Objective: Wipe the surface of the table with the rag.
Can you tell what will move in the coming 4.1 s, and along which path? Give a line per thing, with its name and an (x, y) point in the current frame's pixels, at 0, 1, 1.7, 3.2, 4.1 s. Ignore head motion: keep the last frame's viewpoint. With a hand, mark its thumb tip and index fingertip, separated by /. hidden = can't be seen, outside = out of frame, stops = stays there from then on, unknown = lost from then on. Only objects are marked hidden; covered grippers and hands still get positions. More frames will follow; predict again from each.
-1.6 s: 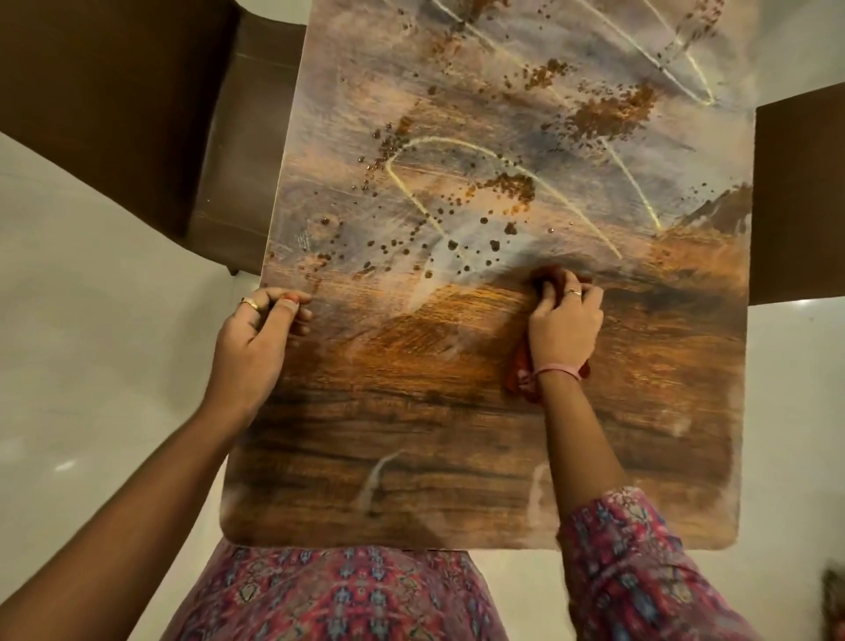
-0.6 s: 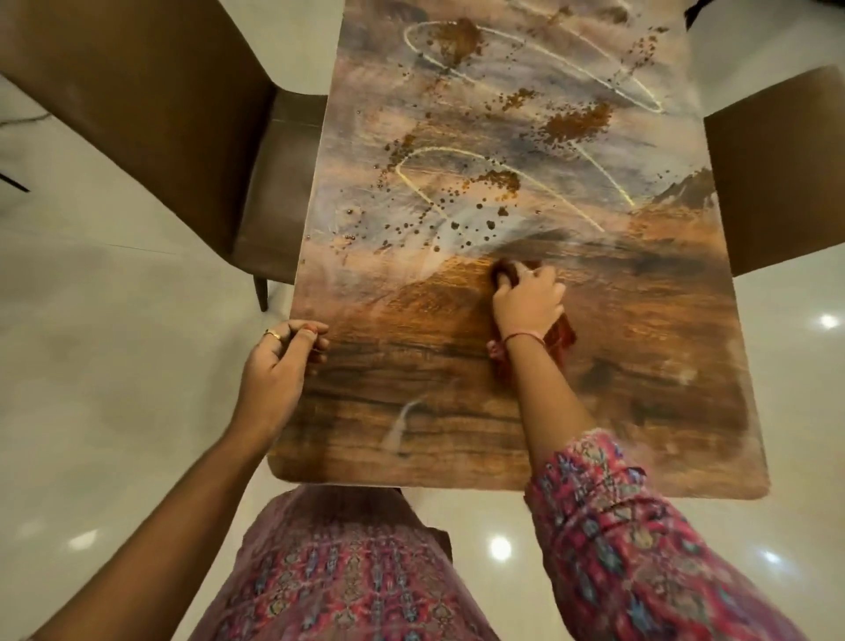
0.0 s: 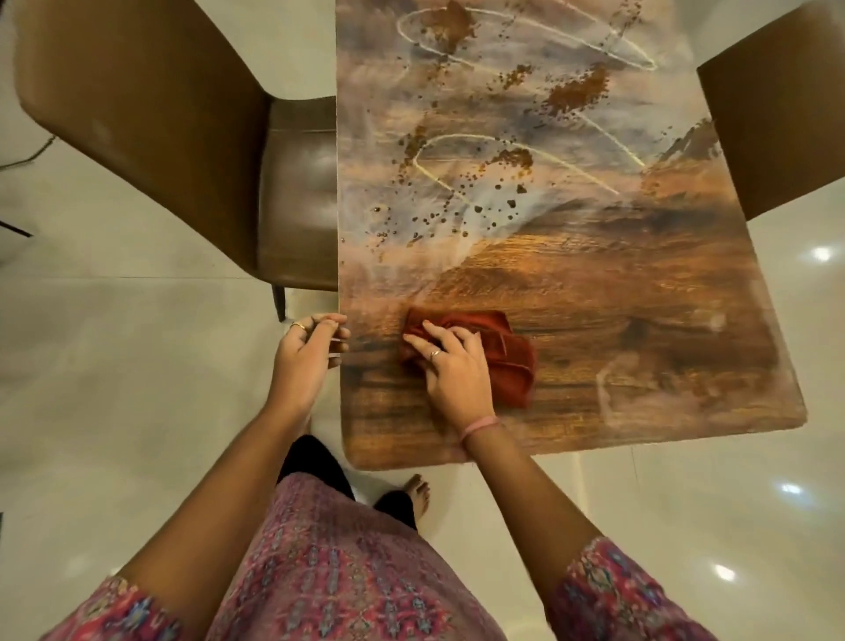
dark red rag: (473, 354) (405, 202) (414, 281) (359, 231) (366, 171)
left hand: (327, 315)/(345, 318) (280, 231)/(292, 232) (300, 195)/(312, 196) (286, 120)/(295, 121) (305, 100)/(315, 96)
right hand: (430, 360)/(411, 337) (370, 187)/(364, 171) (385, 261)/(383, 240) (328, 230)/(344, 201) (345, 169)/(330, 140)

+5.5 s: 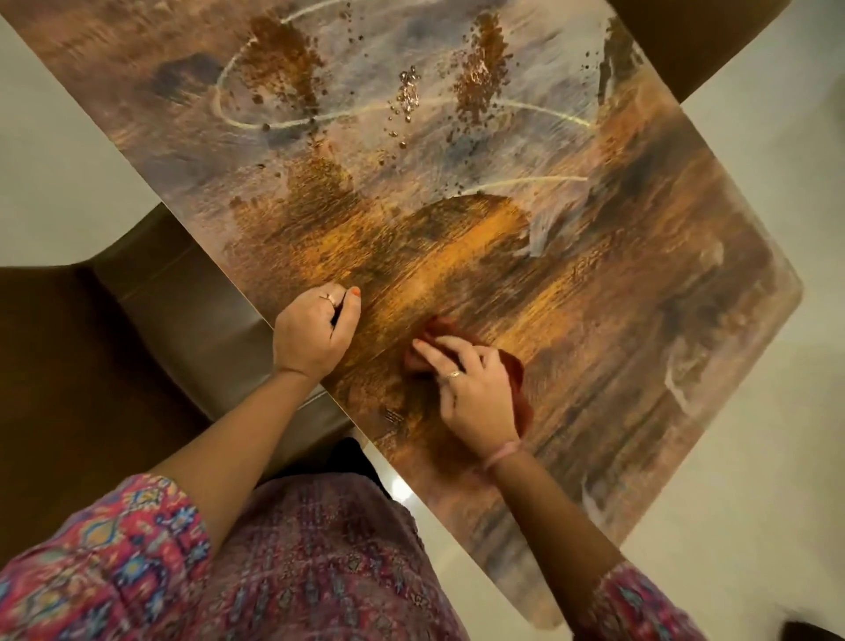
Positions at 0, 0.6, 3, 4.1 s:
dark red rag: (473, 377) (467, 353) (406, 174) (316, 331)
left hand: (352, 285)/(344, 321) (354, 288)/(345, 316) (353, 286)/(344, 316) (128, 303)/(164, 328)
right hand: (445, 373)/(420, 339) (432, 345)/(421, 309) (380, 151)/(374, 120) (282, 344)/(248, 319)

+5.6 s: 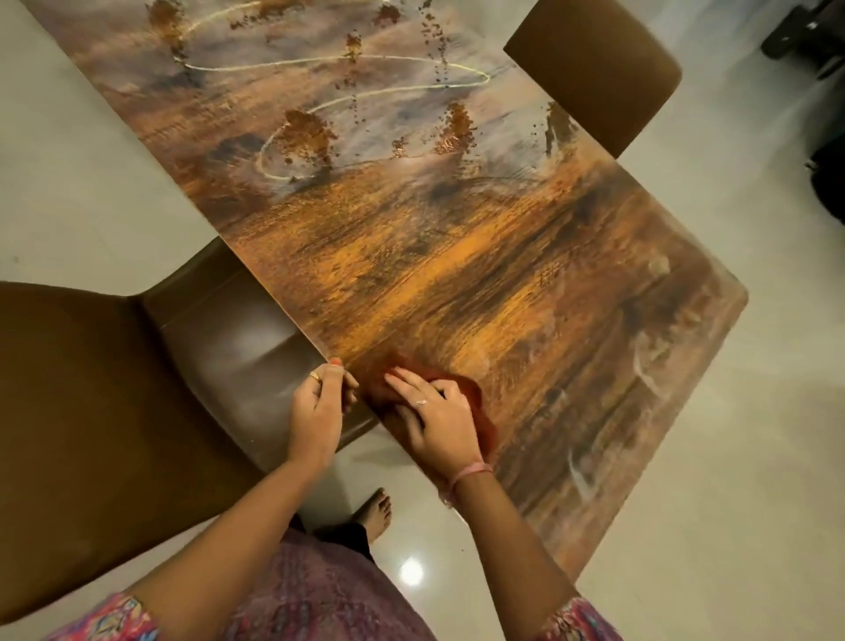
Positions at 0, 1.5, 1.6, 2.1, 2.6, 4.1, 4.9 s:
dark red rag: (432, 410) (559, 191) (573, 191) (493, 179) (431, 178) (487, 178) (556, 147)
left hand: (335, 364)/(355, 388) (438, 232)/(429, 260) (447, 230)/(436, 256) (472, 222)/(457, 250) (455, 215)/(445, 244) (444, 200)/(452, 225) (439, 152)/(450, 173)
right hand: (400, 405)/(386, 373) (547, 174)/(549, 158) (563, 166)/(566, 153) (478, 173)/(468, 155) (403, 181)/(391, 164) (470, 173)/(467, 153) (548, 128)/(550, 112)

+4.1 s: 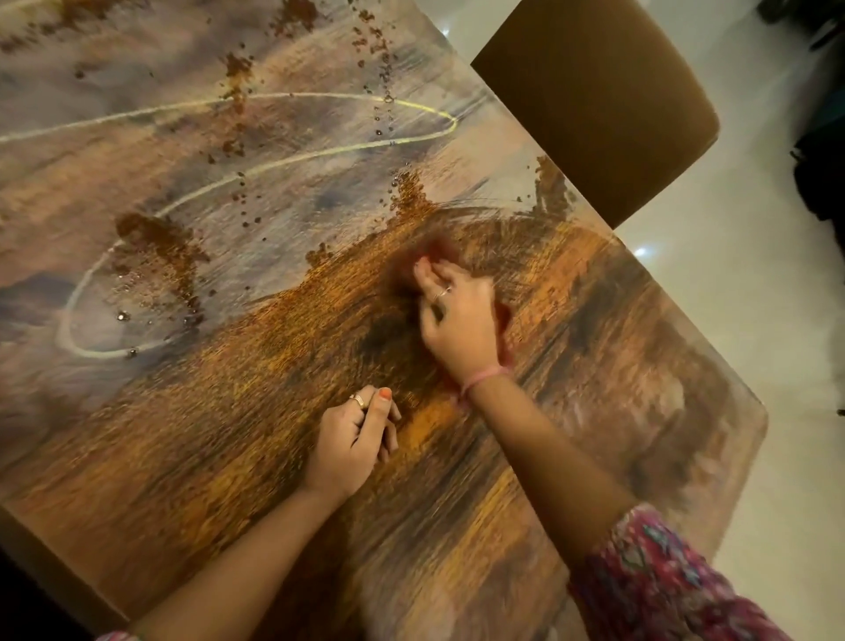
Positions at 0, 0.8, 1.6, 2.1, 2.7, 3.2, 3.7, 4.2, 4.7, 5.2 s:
dark red rag: (452, 307) (548, 239) (483, 245) (600, 241) (561, 221) (523, 234) (628, 283) (492, 203) (538, 175) (499, 187)
left hand: (384, 388)/(398, 420) (376, 298)/(394, 326) (376, 297)/(395, 327) (376, 298)/(394, 330) (375, 297)/(394, 329) (380, 297)/(397, 328) (379, 297)/(396, 330) (376, 298)/(396, 328) (371, 297)/(390, 327) (369, 298)/(389, 327)
right hand: (427, 300)/(422, 265) (538, 213)/(541, 185) (462, 225)/(458, 189) (596, 219)/(605, 193) (556, 194)/(558, 168) (505, 215)/(505, 181) (633, 264)/(639, 253) (474, 185)/(471, 153) (531, 151)/(538, 123) (491, 163)/(488, 134)

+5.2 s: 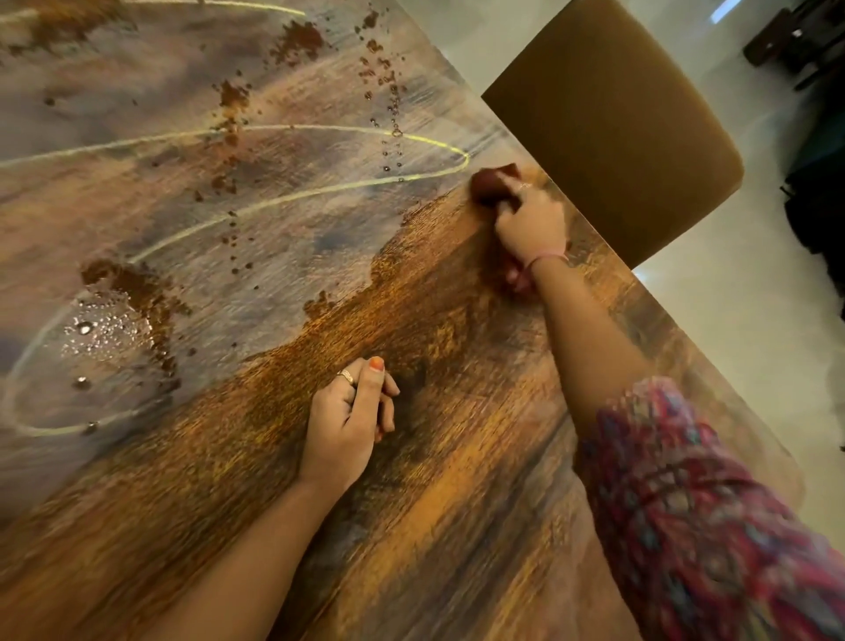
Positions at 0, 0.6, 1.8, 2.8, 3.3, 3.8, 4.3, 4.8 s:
dark red rag: (515, 229) (418, 272) (417, 268) (466, 272) (396, 309) (268, 427) outside outside
left hand: (374, 361)/(395, 394) (374, 359)/(396, 394) (375, 358)/(397, 391) (331, 389)/(361, 431) outside outside outside outside
right hand: (508, 204)/(504, 173) (410, 258)/(380, 223) (396, 262)/(359, 228) (448, 261)/(426, 221) (385, 300)/(352, 255) (247, 419)/(198, 368) outside outside/(235, 628)

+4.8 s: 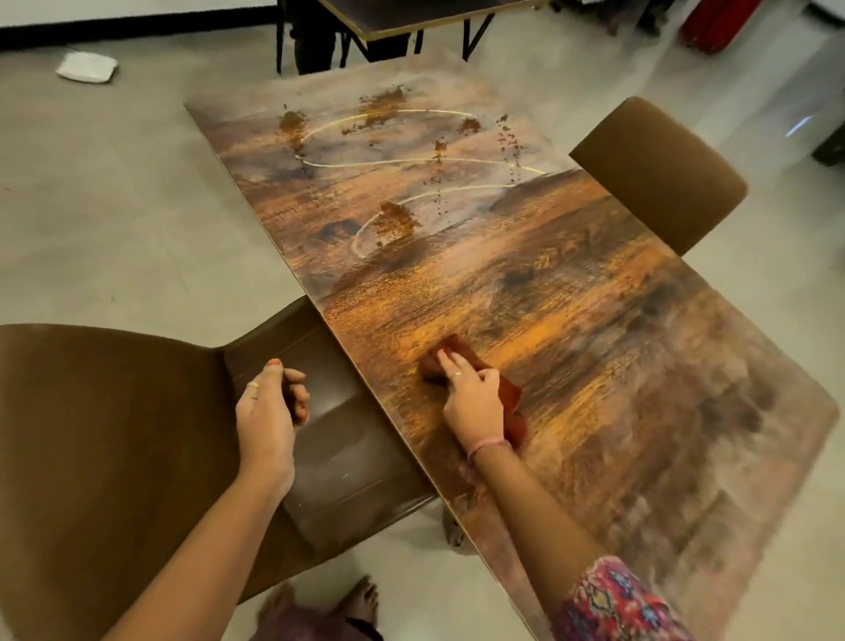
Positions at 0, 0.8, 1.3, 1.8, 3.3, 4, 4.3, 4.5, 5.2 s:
dark red rag: (475, 391) (276, 281) (393, 441) (285, 252) (363, 256) (369, 228) (271, 197) (378, 234) (329, 186)
left hand: (275, 362)/(299, 375) (132, 259)/(148, 278) (112, 252)/(121, 269) (157, 225)/(169, 242) (239, 133)/(231, 139) (237, 122)/(231, 128) (250, 109)/(244, 116) (243, 103)/(239, 110) (293, 87)/(292, 87)
right hand: (460, 379)/(441, 348) (259, 273)/(258, 237) (394, 414)/(424, 393) (277, 234)/(295, 215) (370, 242)/(394, 234) (374, 215)/(399, 209) (273, 197)/(283, 172) (392, 217)/(415, 212) (330, 176)/(346, 164)

